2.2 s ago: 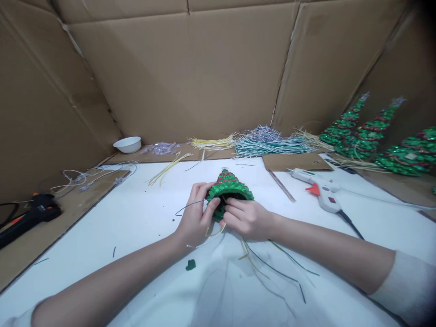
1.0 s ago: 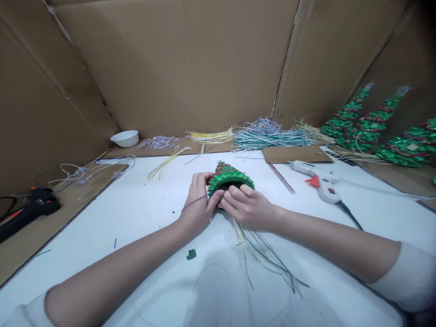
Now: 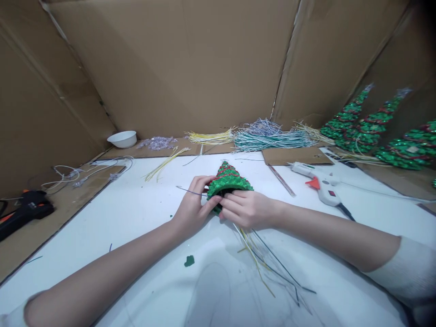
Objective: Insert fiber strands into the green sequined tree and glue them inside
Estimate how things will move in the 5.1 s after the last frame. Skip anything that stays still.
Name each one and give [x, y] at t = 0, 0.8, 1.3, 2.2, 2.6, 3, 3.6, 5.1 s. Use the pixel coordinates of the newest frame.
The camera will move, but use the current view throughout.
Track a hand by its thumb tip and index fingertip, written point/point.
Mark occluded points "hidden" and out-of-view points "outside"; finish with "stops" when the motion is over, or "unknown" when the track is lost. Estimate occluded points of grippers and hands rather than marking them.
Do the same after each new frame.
bunch of yellow, green and white strands: [253, 244] [255, 246] [251, 246] [251, 250] [252, 251] [253, 254] [251, 254] [235, 268]
left hand: [217, 195]/[219, 180] [220, 199]/[223, 179] [218, 196]/[222, 177] [217, 195]/[221, 178] [222, 193]/[218, 182] [221, 192]/[216, 181] [224, 195]/[217, 182] [231, 223]/[225, 201]
right hand: [222, 219]/[228, 214] [223, 215]/[234, 212] [219, 210]/[231, 209] [221, 207]/[230, 207] [224, 210]/[226, 207] [222, 213]/[226, 202] [225, 209]/[226, 196] [234, 235]/[227, 230]

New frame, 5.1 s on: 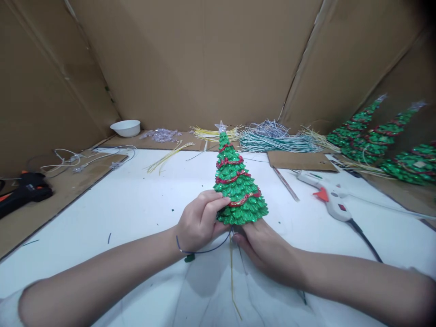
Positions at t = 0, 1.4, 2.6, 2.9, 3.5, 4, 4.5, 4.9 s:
bunch of yellow, green and white strands: [235, 268] [237, 264] [259, 270] [262, 270] [266, 272] [258, 271] stops
left hand: [235, 223]/[232, 200] [226, 215]/[227, 195] [228, 200]/[223, 187] [228, 199]/[224, 187] [228, 198]/[225, 186] [227, 197]/[226, 186] [227, 198]/[225, 188] [227, 194]/[220, 185]
right hand: [236, 235]/[229, 229] [232, 225]/[223, 210] [227, 225]/[225, 206] [227, 224]/[225, 206] [227, 222]/[224, 208] [227, 221]/[224, 205] [227, 223]/[225, 205] [238, 249]/[231, 213]

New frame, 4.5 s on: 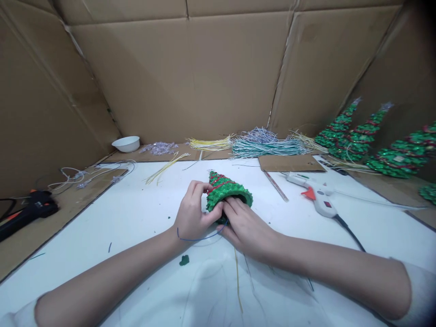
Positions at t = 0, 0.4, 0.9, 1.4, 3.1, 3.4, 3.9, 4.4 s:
green decorated Christmas tree: [227, 191] [225, 194] [226, 195] [223, 196] [215, 192] [215, 191] [221, 192] hidden
bunch of yellow, green and white strands: [243, 268] [241, 263] [251, 238] [251, 238] [226, 246] [227, 250] [233, 264] hidden
white glue gun with orange trigger: [317, 192] [317, 192] [317, 192] [324, 179] [250, 229] [238, 230] [232, 229] [232, 231]
left hand: [217, 202]/[215, 192] [217, 199]/[211, 190] [218, 196]/[211, 188] [213, 193]/[210, 186] [201, 185]/[203, 186] [201, 184]/[202, 185] [206, 190]/[206, 185] unknown
right hand: [219, 226]/[217, 209] [228, 248]/[222, 215] [306, 192]/[329, 202] [318, 180]/[324, 196] [262, 242]/[248, 226] [254, 237]/[244, 224] [246, 234]/[247, 226] [249, 232]/[249, 229]

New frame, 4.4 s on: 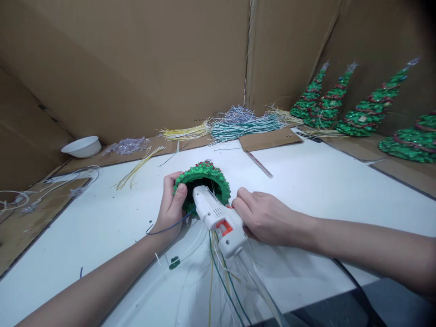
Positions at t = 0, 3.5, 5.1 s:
white glue gun with orange trigger: [221, 221] [303, 162] [299, 157]
right hand: [238, 218]/[238, 215] [287, 196]/[272, 179] [260, 160]/[269, 159]

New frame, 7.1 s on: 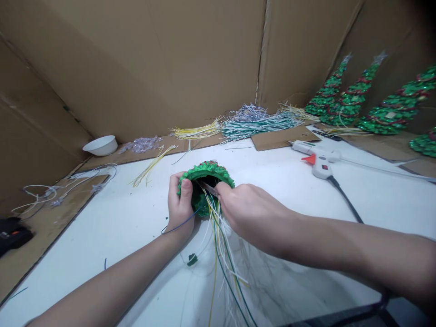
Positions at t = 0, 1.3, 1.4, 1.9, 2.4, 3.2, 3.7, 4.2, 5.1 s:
bunch of yellow, green and white strands: [220, 243] hidden hidden hidden [222, 244] [232, 249] [229, 244] [225, 239] [223, 243]
right hand: [228, 204]/[221, 206] [226, 202]/[223, 209] [224, 201]/[223, 210] [222, 202]/[225, 213] [219, 202]/[219, 212] [215, 196]/[221, 214] [214, 197]/[210, 208] [221, 191]/[215, 197] [227, 199]/[223, 206]

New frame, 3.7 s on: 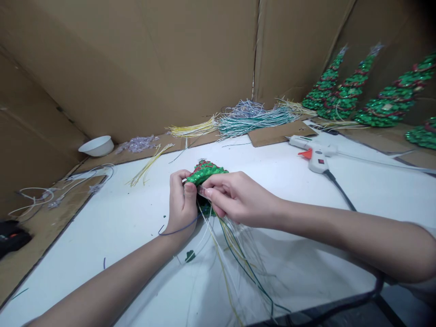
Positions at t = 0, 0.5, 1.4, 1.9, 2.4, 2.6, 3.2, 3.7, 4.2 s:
bunch of yellow, green and white strands: [225, 240] [222, 235] [220, 239] [220, 239] [218, 240] [217, 240] [215, 239] [216, 239] hidden
right hand: [209, 194]/[206, 205] [216, 188]/[211, 195] [222, 196]/[219, 202] [217, 198]/[213, 199] [235, 207]/[219, 207] [235, 209]/[220, 209] [239, 210]/[222, 204] [237, 210]/[220, 203] [231, 206]/[214, 202]

